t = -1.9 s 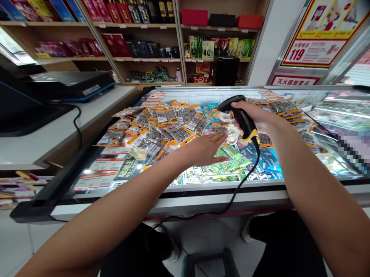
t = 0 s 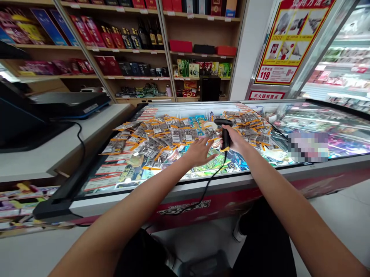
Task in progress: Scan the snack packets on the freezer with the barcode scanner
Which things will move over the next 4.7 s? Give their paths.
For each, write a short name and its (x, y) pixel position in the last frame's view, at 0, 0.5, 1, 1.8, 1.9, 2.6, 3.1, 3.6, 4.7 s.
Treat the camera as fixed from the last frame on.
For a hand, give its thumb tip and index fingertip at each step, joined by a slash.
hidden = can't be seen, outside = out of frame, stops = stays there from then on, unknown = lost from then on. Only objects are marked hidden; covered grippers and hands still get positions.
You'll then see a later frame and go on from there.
black and yellow barcode scanner: (225, 132) (227, 136) (225, 139) (232, 127) (235, 125) (224, 131) (225, 136) (225, 136) (223, 127)
orange-edged clear snack packet: (212, 136) (206, 134) (201, 133) (189, 133) (190, 133) hidden hidden hidden hidden
orange-edged clear snack packet: hidden hidden hidden hidden hidden (214, 140) (208, 139) (207, 137) (187, 128)
left hand: (218, 155)/(216, 141) (215, 150)/(210, 139) (214, 149)/(208, 139) (212, 147)/(200, 140) (211, 146)/(200, 140) (214, 153)/(218, 146) (213, 152)/(213, 141) (213, 152)/(213, 142) (204, 143)/(199, 130)
right hand: (222, 126)/(221, 131) (222, 133)/(224, 138) (218, 136)/(223, 141) (226, 126)/(228, 132) (230, 125)/(232, 130) (219, 131)/(220, 136) (220, 130)/(222, 139) (221, 128)/(222, 138) (218, 123)/(218, 125)

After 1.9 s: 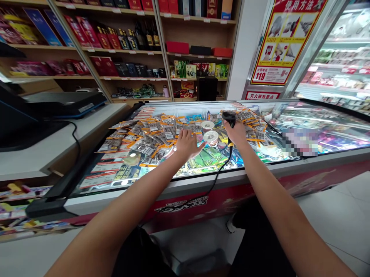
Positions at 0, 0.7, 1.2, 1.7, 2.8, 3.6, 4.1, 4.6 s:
black and yellow barcode scanner: (230, 122) (220, 127) (220, 132) (221, 132) (219, 124) (218, 129) (218, 129) hidden
orange-edged clear snack packet: hidden (210, 137) (204, 135) (204, 133) (183, 125) hidden hidden hidden
left hand: (207, 143)/(196, 137) (210, 149)/(215, 142) (209, 148)/(210, 137) (210, 148)/(210, 138) (200, 140)/(196, 127) (208, 147)/(206, 135) stops
right hand: (225, 121)/(228, 127) (215, 127)/(216, 132) (215, 126)/(218, 135) (217, 124)/(218, 134) (214, 119)/(214, 122) (214, 127)/(218, 131) (213, 128)/(217, 131) unknown

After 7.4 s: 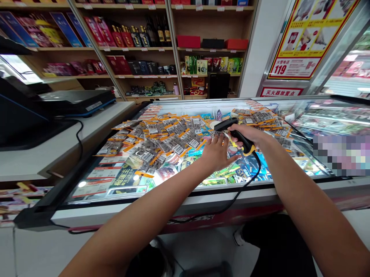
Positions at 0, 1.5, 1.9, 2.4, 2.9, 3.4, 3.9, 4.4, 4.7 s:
black and yellow barcode scanner: (234, 132) (241, 125) (238, 132) (245, 127) (240, 122) (242, 128) (239, 130) (241, 124) (242, 120)
orange-edged clear snack packet: hidden (219, 134) (212, 133) (203, 130) hidden hidden hidden hidden hidden
orange-edged clear snack packet: hidden hidden hidden hidden hidden (220, 136) (220, 136) (206, 130) hidden
left hand: (242, 157)/(228, 137) (238, 165)/(228, 142) (236, 158)/(221, 139) (231, 154)/(216, 136) (235, 161)/(236, 149) (235, 159)/(228, 139) (235, 158)/(228, 139) (227, 148)/(219, 133) (234, 159)/(233, 141)
right hand: (228, 129)/(235, 136) (234, 121)/(237, 124) (231, 130)/(235, 135) (238, 124)/(241, 129) (236, 114)/(234, 123) (235, 123)/(239, 130) (232, 125)/(236, 130) unknown

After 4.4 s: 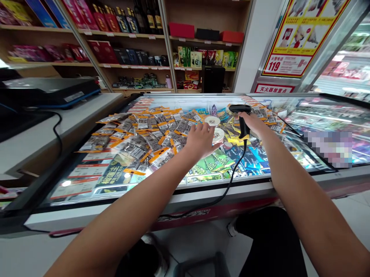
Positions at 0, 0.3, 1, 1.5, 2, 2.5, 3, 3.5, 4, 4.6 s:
black and yellow barcode scanner: (237, 119) (238, 115) (236, 127) (242, 120) (240, 124) (242, 129) (242, 129) (243, 128) (245, 128) (250, 112)
orange-edged clear snack packet: hidden (221, 130) (216, 132) (203, 126) hidden hidden hidden hidden hidden hidden
orange-edged clear snack packet: hidden hidden hidden hidden (215, 130) (214, 130) (214, 130) (214, 130) (214, 130) (200, 126)
left hand: (223, 144)/(214, 128) (229, 154)/(228, 136) (230, 154)/(228, 138) (226, 147)/(216, 132) (228, 153)/(222, 134) unknown

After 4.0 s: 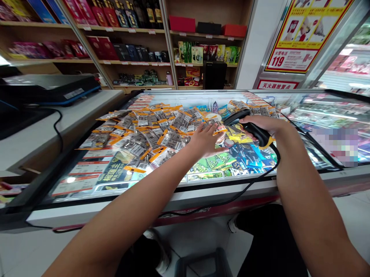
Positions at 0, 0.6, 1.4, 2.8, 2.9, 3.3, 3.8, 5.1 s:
black and yellow barcode scanner: (247, 125) (253, 109) (235, 118) (239, 102) (238, 102) (233, 117) (246, 124) hidden
orange-edged clear snack packet: (216, 127) (202, 123) hidden hidden hidden hidden hidden hidden
orange-edged clear snack packet: hidden hidden hidden hidden hidden (211, 121) (214, 121) (202, 118)
left hand: (231, 151)/(225, 132) (228, 144)/(216, 129) (224, 144)/(226, 132) (223, 141)/(207, 134) (221, 140)/(206, 133) (222, 144)/(221, 131) (229, 143)/(222, 129) (224, 138)/(214, 127)
right hand: (239, 122)/(245, 130) (249, 105)/(248, 110) (230, 111)/(230, 117) (236, 98)/(235, 104) (233, 98)/(233, 103) (230, 115)/(224, 115) (240, 122)/(242, 130) unknown

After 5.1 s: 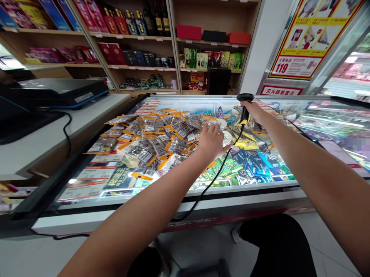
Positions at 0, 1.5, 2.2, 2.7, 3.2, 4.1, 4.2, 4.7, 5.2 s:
black and yellow barcode scanner: hidden (274, 153) (301, 145) (286, 148) (274, 153) (267, 145) (274, 143) (266, 151) (267, 156)
orange-edged clear snack packet: hidden (236, 136) (223, 132) (210, 129) (196, 131) hidden hidden hidden hidden
orange-edged clear snack packet: hidden hidden hidden hidden hidden (237, 147) (237, 143) (228, 142) (227, 142)
left hand: (233, 146)/(222, 133) (241, 157)/(242, 144) (240, 152)/(235, 139) (229, 144)/(226, 131) (212, 146)/(210, 135) (229, 164)/(235, 151) (233, 163)/(238, 148) (235, 149)/(232, 136) (236, 149)/(233, 138)

